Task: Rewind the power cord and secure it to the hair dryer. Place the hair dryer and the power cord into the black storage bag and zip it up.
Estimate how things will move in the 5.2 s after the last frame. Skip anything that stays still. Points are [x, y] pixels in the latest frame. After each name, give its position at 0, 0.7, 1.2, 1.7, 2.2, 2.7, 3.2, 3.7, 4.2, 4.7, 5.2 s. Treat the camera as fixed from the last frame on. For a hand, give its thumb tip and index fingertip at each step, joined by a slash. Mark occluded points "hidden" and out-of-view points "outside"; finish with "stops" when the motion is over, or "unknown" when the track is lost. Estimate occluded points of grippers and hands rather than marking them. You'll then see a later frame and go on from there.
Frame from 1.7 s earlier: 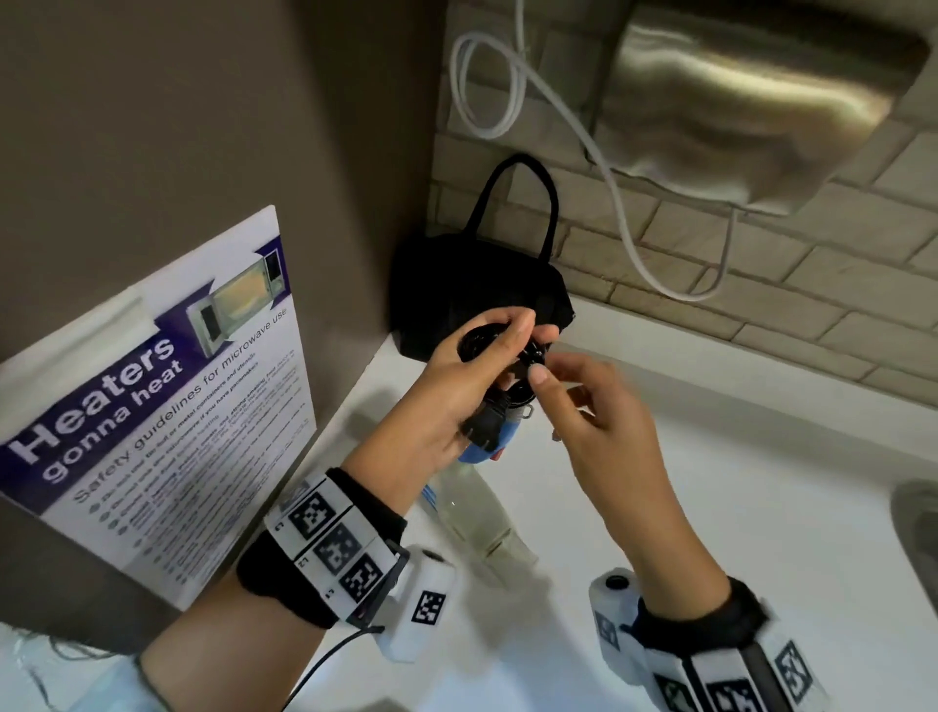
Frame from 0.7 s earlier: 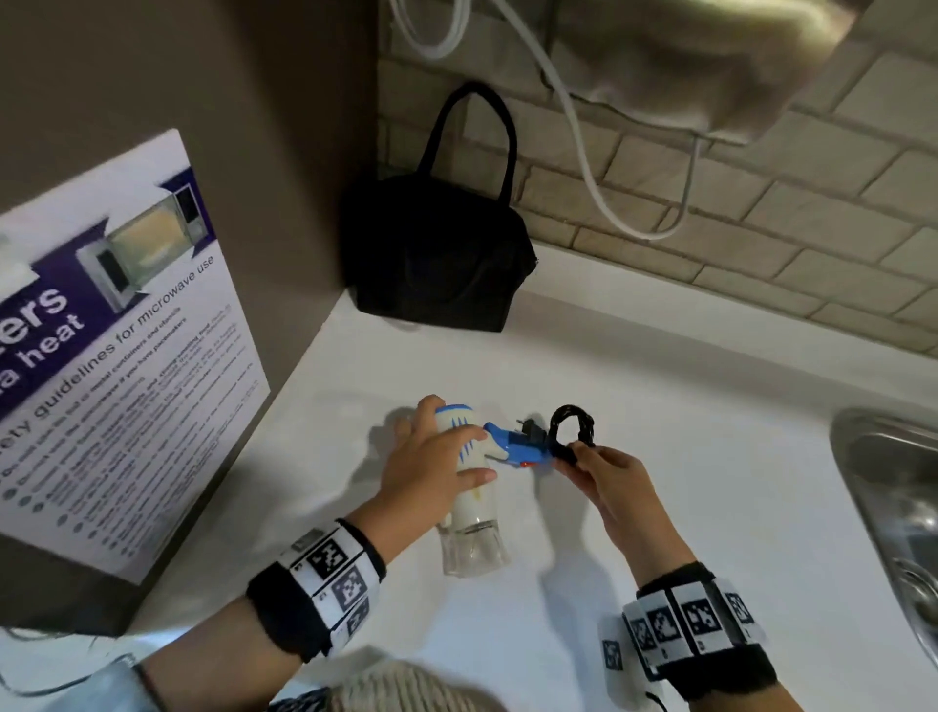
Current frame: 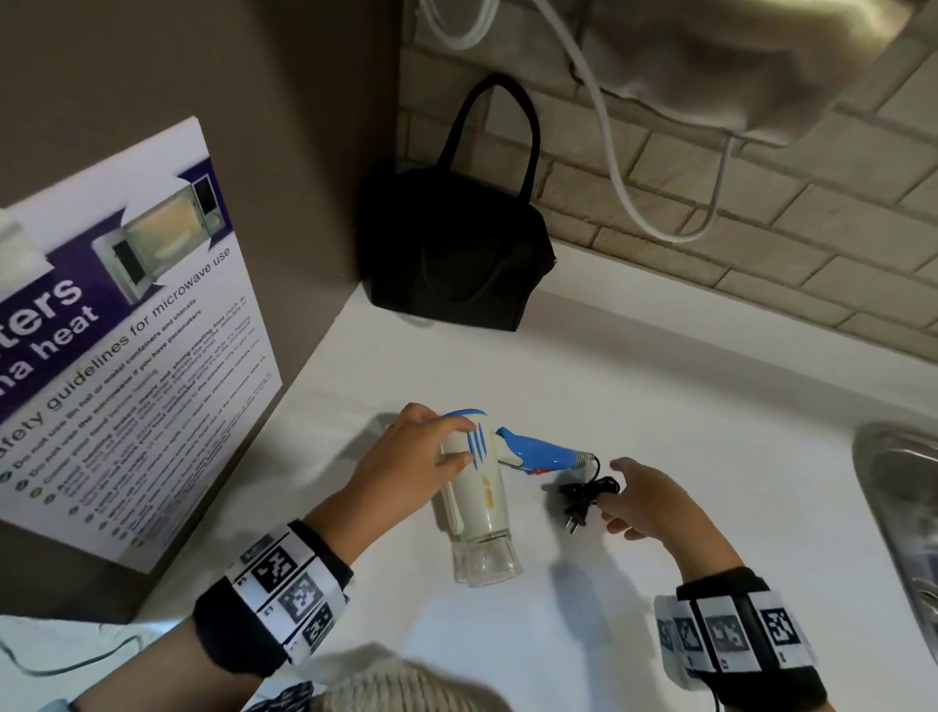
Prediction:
black storage bag with handles: [456, 250] [456, 250] [443, 240] [442, 321] [346, 404] [342, 413] [336, 413] [323, 397] [346, 383] [347, 399] [347, 399]
left hand: [468, 452]/[474, 422] [432, 418]/[433, 408] [400, 398]/[407, 390] [382, 341]/[391, 323] [352, 348]/[337, 303] [341, 366]/[314, 398] [325, 363]/[314, 392] [307, 330]/[287, 350] [319, 322]/[302, 330] [483, 459]/[502, 448] [427, 532]/[494, 507]
right hand: [603, 497]/[604, 473] [481, 378]/[475, 342] [468, 270]/[494, 203] [527, 296]/[510, 274] [436, 363]/[424, 349] [438, 300]/[431, 337] [419, 299]/[417, 310] [306, 401]/[304, 400] [332, 532]/[321, 550] [559, 468]/[555, 422] [605, 525]/[590, 489]

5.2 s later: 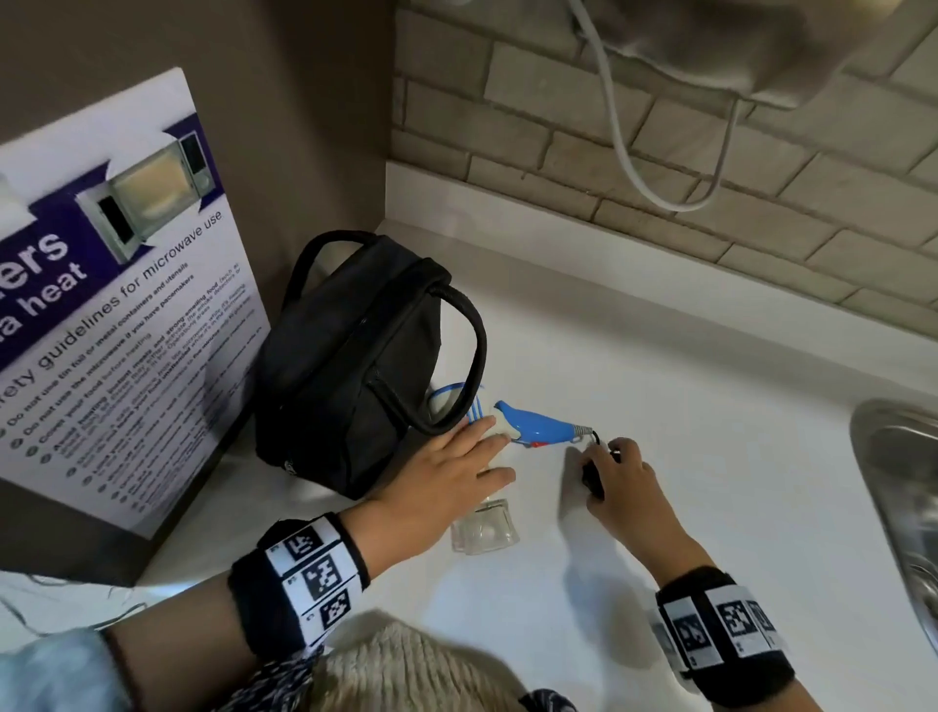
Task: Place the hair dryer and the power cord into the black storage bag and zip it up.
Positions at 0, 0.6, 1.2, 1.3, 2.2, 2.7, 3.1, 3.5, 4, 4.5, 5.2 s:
white and blue hair dryer with black cord: [484, 455] [504, 448] [521, 412] [518, 371] [358, 423] [350, 409] [338, 404] hidden hidden hidden hidden
black storage bag with handles: [350, 367] [350, 367] [350, 367] [350, 367] [358, 381] [355, 390] [356, 390] [346, 384] [372, 369] [376, 377] [382, 367]
left hand: [425, 502]/[492, 478] [522, 487]/[521, 393] [569, 442]/[572, 313] [557, 414]/[559, 263] [306, 285]/[310, 297] [310, 293]/[318, 311] [318, 344]/[310, 298] [287, 364]/[281, 299] [330, 338]/[317, 332] [315, 421]/[294, 465] [331, 451]/[333, 463]
right hand: [602, 497]/[588, 462] [594, 378]/[588, 351] [517, 458]/[497, 397] [513, 431]/[491, 373] [426, 332]/[404, 347] [400, 394]/[368, 396] [369, 374]/[371, 369] [375, 321]/[386, 328] [409, 281]/[402, 294] [342, 363]/[369, 369] [338, 403]/[340, 404]

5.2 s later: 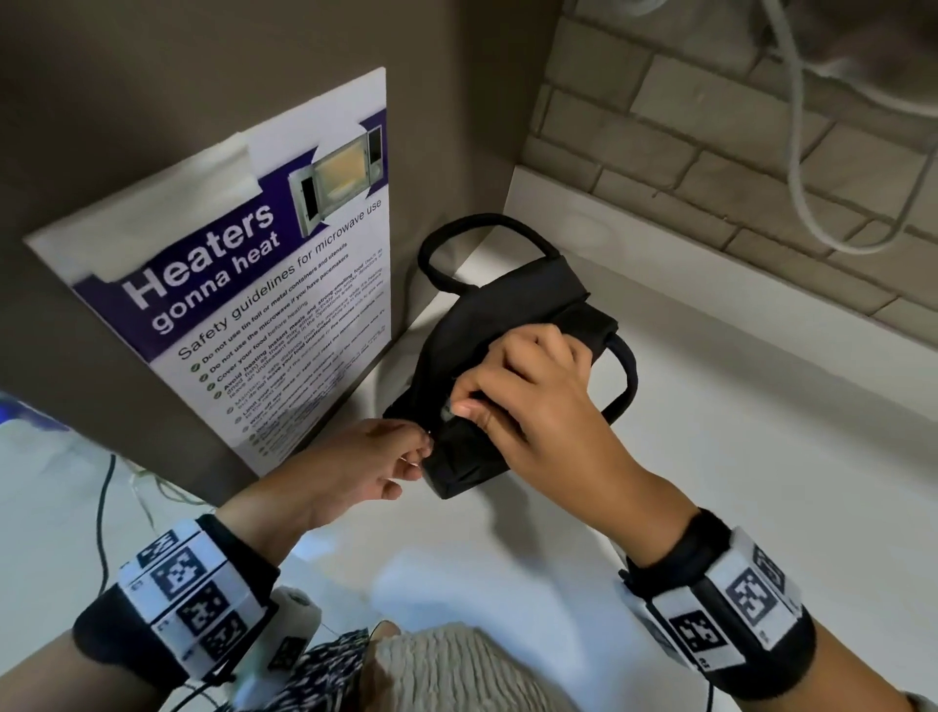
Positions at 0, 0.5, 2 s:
left hand: [430, 438]/[431, 450] [447, 405]/[437, 419] [430, 410]/[419, 403]
right hand: [457, 395]/[456, 396] [454, 389]/[456, 388] [579, 334]/[577, 332]

